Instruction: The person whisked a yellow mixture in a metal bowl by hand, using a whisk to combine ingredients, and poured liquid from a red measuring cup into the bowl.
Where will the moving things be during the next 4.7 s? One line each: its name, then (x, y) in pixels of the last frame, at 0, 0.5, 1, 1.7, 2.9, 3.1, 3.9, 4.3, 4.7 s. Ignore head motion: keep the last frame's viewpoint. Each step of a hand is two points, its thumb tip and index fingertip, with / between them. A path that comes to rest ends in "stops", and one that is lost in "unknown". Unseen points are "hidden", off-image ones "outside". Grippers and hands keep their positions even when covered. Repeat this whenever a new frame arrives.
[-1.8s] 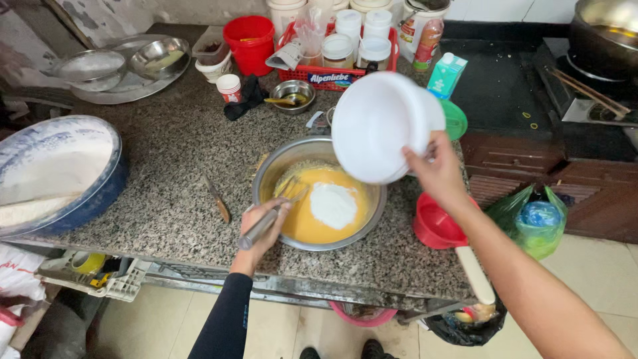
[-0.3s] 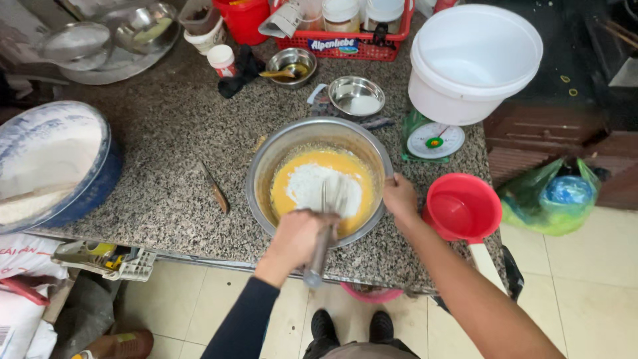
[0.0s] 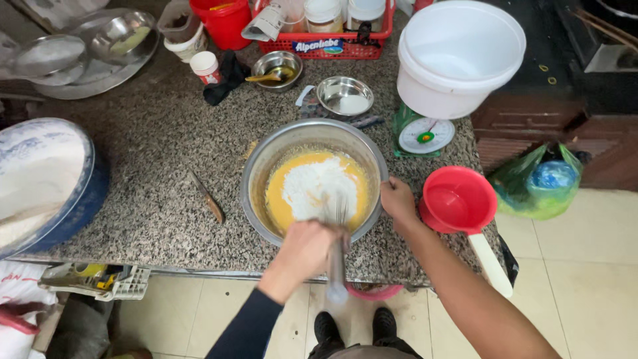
metal whisk: (338, 239) (316, 211) (331, 244) (338, 243) (277, 226) (276, 225) (278, 224) (321, 232) (333, 231)
red measuring cup with white handle: (459, 201) (459, 201) (459, 201) (454, 191) (350, 141) (347, 139) (359, 127) (432, 170) (455, 191)
left hand: (337, 246)/(344, 246) (317, 214)/(330, 202) (332, 253)/(334, 245) (340, 253)/(347, 236) (284, 229)/(284, 217) (284, 231)/(285, 216) (287, 230)/(289, 216) (325, 244)/(334, 233) (335, 235)/(347, 223)
right hand: (384, 182)/(379, 188) (379, 195)/(374, 196) (416, 202)/(421, 195) (462, 229)/(459, 237) (360, 189)/(366, 177) (355, 187)/(365, 179) (358, 173)/(360, 177) (435, 204)/(430, 223) (452, 219)/(456, 235)

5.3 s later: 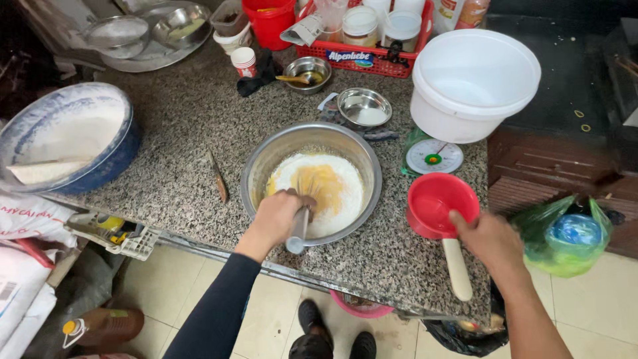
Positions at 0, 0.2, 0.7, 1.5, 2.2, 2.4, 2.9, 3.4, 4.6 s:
metal whisk: (302, 211) (322, 224) (313, 195) (338, 202) (305, 189) (320, 217) (323, 200) (305, 206) (308, 223)
left hand: (307, 212)/(316, 206) (322, 231)/(328, 223) (316, 199)/(327, 194) (334, 211)/(341, 206) (308, 196)/(317, 188) (317, 223)/(320, 216) (326, 210)/(331, 203) (308, 217)/(314, 210) (307, 224)/(317, 217)
right hand: (451, 217)/(474, 230) (396, 172)/(408, 170) (372, 177)/(378, 167) (370, 187)/(383, 185) (368, 189)/(377, 189) (366, 182)/(370, 178) (346, 220)/(351, 234) (365, 189)/(368, 192) (325, 236)/(325, 251)

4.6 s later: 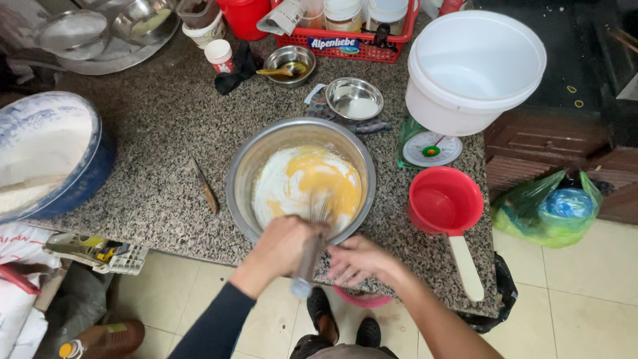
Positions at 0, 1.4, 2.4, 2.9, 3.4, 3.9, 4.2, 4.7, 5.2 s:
metal whisk: (313, 242) (322, 244) (297, 230) (308, 214) (295, 194) (314, 214) (294, 152) (303, 217) (310, 213)
left hand: (312, 244)/(322, 234) (315, 242)/(324, 236) (296, 230)/(302, 221) (308, 216)/(323, 207) (297, 204)/(306, 194) (314, 226)/(315, 215) (314, 146)/(319, 136) (298, 220)/(316, 213) (306, 217)/(321, 213)
right hand: (330, 248)/(332, 261) (360, 199)/(360, 202) (340, 222)/(341, 234) (362, 187)/(365, 182) (362, 195)/(364, 196) (364, 187)/(367, 182) (364, 188)/(373, 170) (357, 197)/(358, 204) (369, 187)/(369, 187)

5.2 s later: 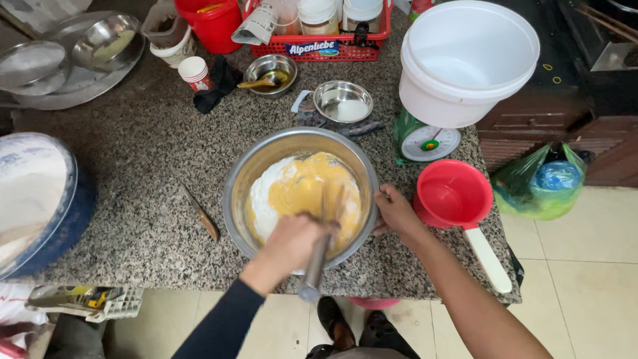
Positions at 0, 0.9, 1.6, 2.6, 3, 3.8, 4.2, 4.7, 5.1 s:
metal whisk: (325, 234) (346, 238) (255, 162) (248, 172) (319, 243) (340, 263) (248, 192) (292, 217) (318, 224)
left hand: (322, 239)/(337, 232) (354, 244)/(357, 232) (272, 170)/(271, 164) (263, 180)/(264, 174) (318, 247)/(333, 236) (336, 268)/(351, 254) (262, 197)/(265, 189) (299, 217)/(306, 206) (336, 224)/(340, 214)
right hand: (376, 194)/(374, 194) (380, 201)/(375, 205) (372, 226)/(368, 232) (367, 204)/(368, 199) (356, 233)/(352, 232) (371, 204)/(370, 206) (370, 216)/(366, 223) (370, 216)/(363, 217) (371, 207)/(367, 213)

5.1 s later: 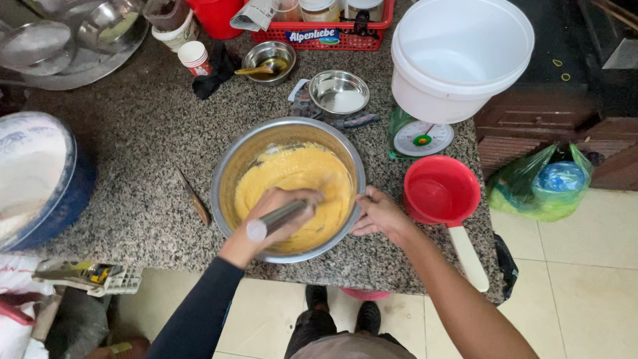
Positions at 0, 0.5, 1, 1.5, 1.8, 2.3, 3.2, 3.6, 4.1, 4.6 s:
metal whisk: (296, 207) (199, 130) (225, 98) (237, 99) (244, 123) (223, 104) (248, 120) (244, 122) (348, 168) (247, 123)
large metal mixing bowl: (288, 189) (298, 193) (298, 208) (290, 206) (291, 207) (290, 204) (292, 204) (290, 206) (286, 194) (294, 198)
left hand: (313, 208)/(319, 199) (201, 110)/(210, 128) (244, 88)/(243, 104) (253, 95)/(255, 108) (258, 117)/(259, 127) (239, 100)/(248, 103) (254, 106)/(257, 113) (260, 111)/(262, 127) (340, 156)/(339, 163) (257, 107)/(263, 116)
right hand: (359, 196)/(355, 201) (359, 177)/(356, 184) (357, 179)/(369, 181) (354, 179)/(351, 186) (355, 173)/(355, 175) (355, 165)/(359, 162) (358, 165)/(361, 163) (357, 164)/(357, 165) (352, 159)/(347, 157) (361, 163)/(358, 163)

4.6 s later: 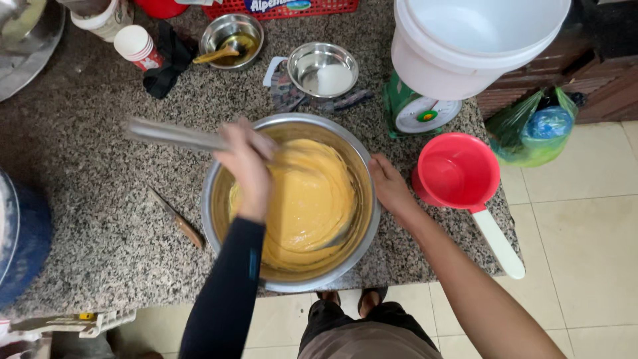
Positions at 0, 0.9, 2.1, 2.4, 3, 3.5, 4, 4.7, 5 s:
metal whisk: (231, 146) (207, 174) (223, 220) stops
red measuring cup with white handle: (457, 172) (457, 172) (457, 172) (459, 175) (384, 161) (332, 144) (324, 140) (327, 141) (379, 129)
left hand: (239, 120)/(249, 130) (217, 153)/(221, 164) (199, 229)/(186, 217) (278, 251)/(275, 231) (252, 244)/(260, 230) (214, 240)/(226, 227) (220, 233)/(231, 221) (234, 235)/(245, 223) (278, 230)/(288, 219)
right hand: (372, 163)/(365, 161) (370, 166)/(362, 171) (510, 217)/(540, 207) (490, 238)/(483, 233) (447, 270)/(434, 243) (364, 242)/(357, 210) (351, 235)/(344, 200) (353, 240)/(346, 206) (407, 228)/(405, 224)

